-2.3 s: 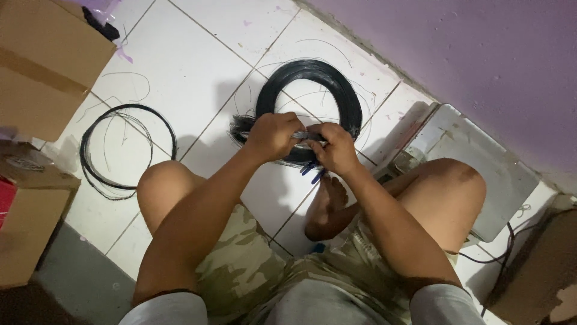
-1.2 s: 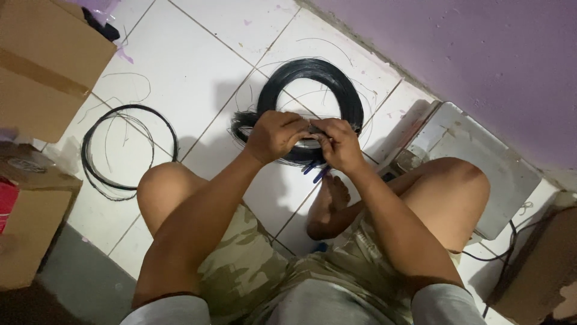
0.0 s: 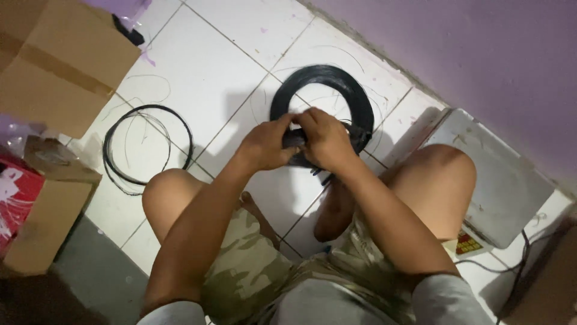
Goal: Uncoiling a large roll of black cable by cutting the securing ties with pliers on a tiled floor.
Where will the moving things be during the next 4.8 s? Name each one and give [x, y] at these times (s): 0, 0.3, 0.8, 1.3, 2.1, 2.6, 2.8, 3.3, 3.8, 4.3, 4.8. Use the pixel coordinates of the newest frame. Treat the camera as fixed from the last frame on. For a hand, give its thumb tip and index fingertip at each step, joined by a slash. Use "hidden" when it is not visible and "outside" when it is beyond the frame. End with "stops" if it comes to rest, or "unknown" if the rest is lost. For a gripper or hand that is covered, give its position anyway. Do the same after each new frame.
medium black wire coil: [305, 141] [289, 135] [295, 141] [306, 141] [315, 133] [318, 135] [319, 133] [318, 135] [311, 137] [315, 143] [313, 141]
left hand: [298, 151]/[298, 122] [274, 141]/[273, 130] [283, 150]/[281, 138] [305, 144]/[313, 127] [296, 135]/[300, 125] [320, 140]/[312, 129] [319, 138]/[309, 129] [321, 142]/[318, 130] [320, 141]/[318, 132] [317, 150]/[314, 148] [325, 140]/[316, 142]
right hand: [295, 143]/[295, 121] [318, 159]/[328, 98] [318, 143]/[316, 128] [318, 144]/[321, 127] [342, 134]/[350, 125] [340, 141]/[336, 119] [339, 140]/[346, 117] [330, 138]/[329, 112] [331, 134]/[336, 119] [323, 156]/[318, 138] [327, 140]/[326, 131]

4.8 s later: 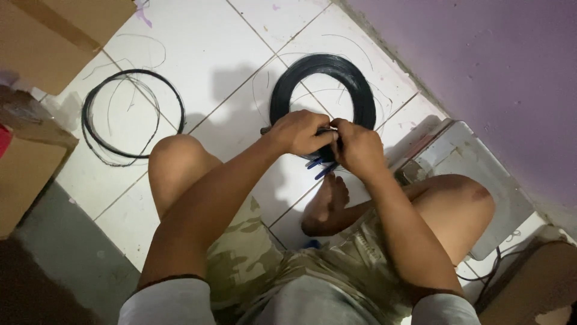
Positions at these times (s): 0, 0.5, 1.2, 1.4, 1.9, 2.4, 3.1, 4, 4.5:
medium black wire coil: [320, 135] [327, 132] [324, 140] [324, 145] [321, 135] [313, 131] [311, 140] [311, 138] [302, 135]
left hand: [335, 135]/[323, 136] [339, 136]/[334, 130] [337, 130]/[328, 134] [337, 141]/[334, 136] [312, 123]/[312, 118] [306, 134]/[312, 118] [306, 146]/[302, 136] [312, 141]/[314, 128] [305, 133]/[308, 122]
right hand: [334, 135]/[334, 126] [335, 144]/[348, 109] [325, 149]/[340, 142] [328, 149]/[341, 146] [341, 161]/[346, 126] [319, 159]/[324, 116] [325, 146]/[324, 126] [325, 151]/[323, 133] [322, 145]/[313, 116]

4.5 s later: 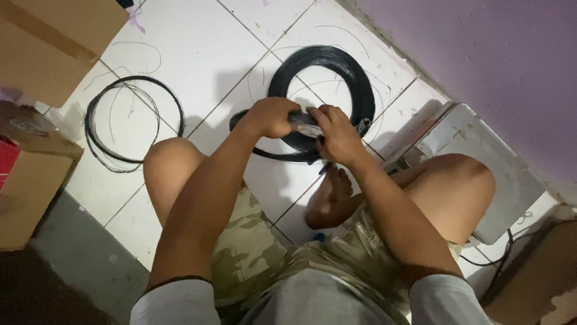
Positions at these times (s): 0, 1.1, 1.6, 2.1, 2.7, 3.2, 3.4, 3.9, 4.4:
medium black wire coil: [299, 128] [318, 113] [314, 119] stops
left hand: [302, 125]/[304, 115] [316, 115]/[319, 101] [313, 125]/[311, 121] [313, 127]/[310, 114] [305, 113]/[313, 98] [309, 130]/[315, 113] [311, 129]/[312, 111] [318, 123]/[322, 107] [317, 114]/[334, 97]
right hand: [321, 137]/[309, 108] [338, 124]/[339, 112] [330, 121]/[322, 99] [326, 128]/[313, 123] [333, 122]/[322, 122] [326, 124]/[326, 124] [334, 132]/[326, 125] [331, 118]/[334, 109] [335, 114]/[333, 110]

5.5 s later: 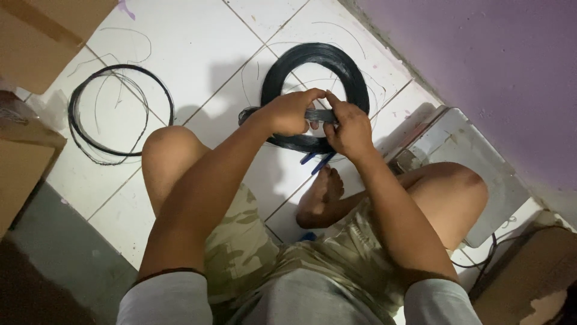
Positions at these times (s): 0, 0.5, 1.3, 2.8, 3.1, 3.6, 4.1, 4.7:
medium black wire coil: [310, 116] [311, 115] [304, 121] [311, 115] [311, 115] [313, 108] [294, 129] [301, 108]
blue-handled cutting pliers: [325, 156] [325, 156] [325, 156] [325, 156] [325, 156] [325, 156] [325, 156] [328, 141]
left hand: [305, 130]/[324, 99] [332, 129]/[331, 123] [319, 100]/[322, 96] [329, 126]/[321, 114] [333, 117]/[322, 118] [316, 96]/[312, 102] [304, 120]/[297, 96] [296, 89]/[282, 89]
right hand: [330, 121]/[327, 95] [333, 124]/[330, 111] [314, 122]/[323, 106] [323, 121]/[327, 111] [317, 129]/[327, 108] [316, 121]/[333, 87] [316, 127]/[338, 97] [319, 145]/[327, 150]

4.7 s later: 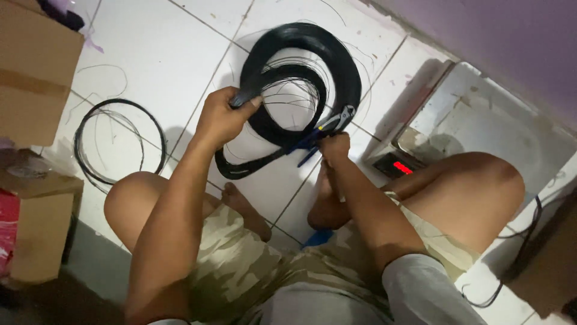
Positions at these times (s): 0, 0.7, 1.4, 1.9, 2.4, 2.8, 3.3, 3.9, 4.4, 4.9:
medium black wire coil: [272, 117] [278, 101] [268, 92] [277, 91] [278, 83] [280, 120] [276, 130] stops
blue-handled cutting pliers: [325, 133] [325, 126] [324, 108] [319, 105] [323, 101] [294, 180] [278, 206] [282, 199] [279, 208] [278, 210]
left hand: [259, 100]/[247, 101] [276, 93]/[268, 89] [270, 78]/[257, 68] [279, 91]/[271, 80] [280, 76]/[269, 76] [280, 133]/[271, 137] [272, 157]/[270, 158] [267, 154]/[267, 160] stops
right hand: [317, 136]/[327, 139] [345, 141]/[349, 139] [341, 124]/[335, 112] [337, 114]/[327, 104] [337, 117]/[333, 98] [299, 180]/[293, 166] [287, 207]/[279, 190] [288, 202]/[280, 191] [280, 207]/[272, 199] [276, 200]/[271, 194]

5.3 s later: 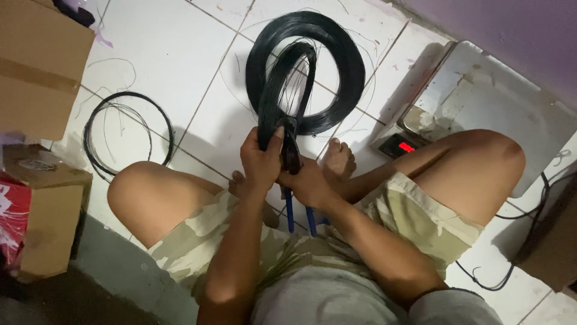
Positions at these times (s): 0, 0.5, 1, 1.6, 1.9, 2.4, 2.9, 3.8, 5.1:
medium black wire coil: [286, 97] [285, 99] [282, 100] [284, 99] [283, 99] [284, 98] [282, 98] [287, 98] [299, 94]
blue-handled cutting pliers: [292, 168] [292, 168] [298, 174] [296, 168] [298, 170] [298, 167] [298, 164] [301, 168] [318, 161]
left hand: [281, 129]/[280, 134] [279, 128]/[278, 135] [278, 129]/[276, 137] [279, 128]/[279, 136] [279, 128]/[278, 136] [281, 129]/[279, 137] [280, 130]/[277, 137] [287, 127]/[285, 135] [298, 130]/[294, 126]
right hand: [279, 172]/[282, 174] [286, 169]/[282, 170] [294, 186]/[286, 172] [288, 180]/[283, 170] [289, 176]/[281, 183] [278, 176]/[279, 173] [299, 172]/[292, 172] [286, 174]/[285, 174] [309, 159]/[303, 151]

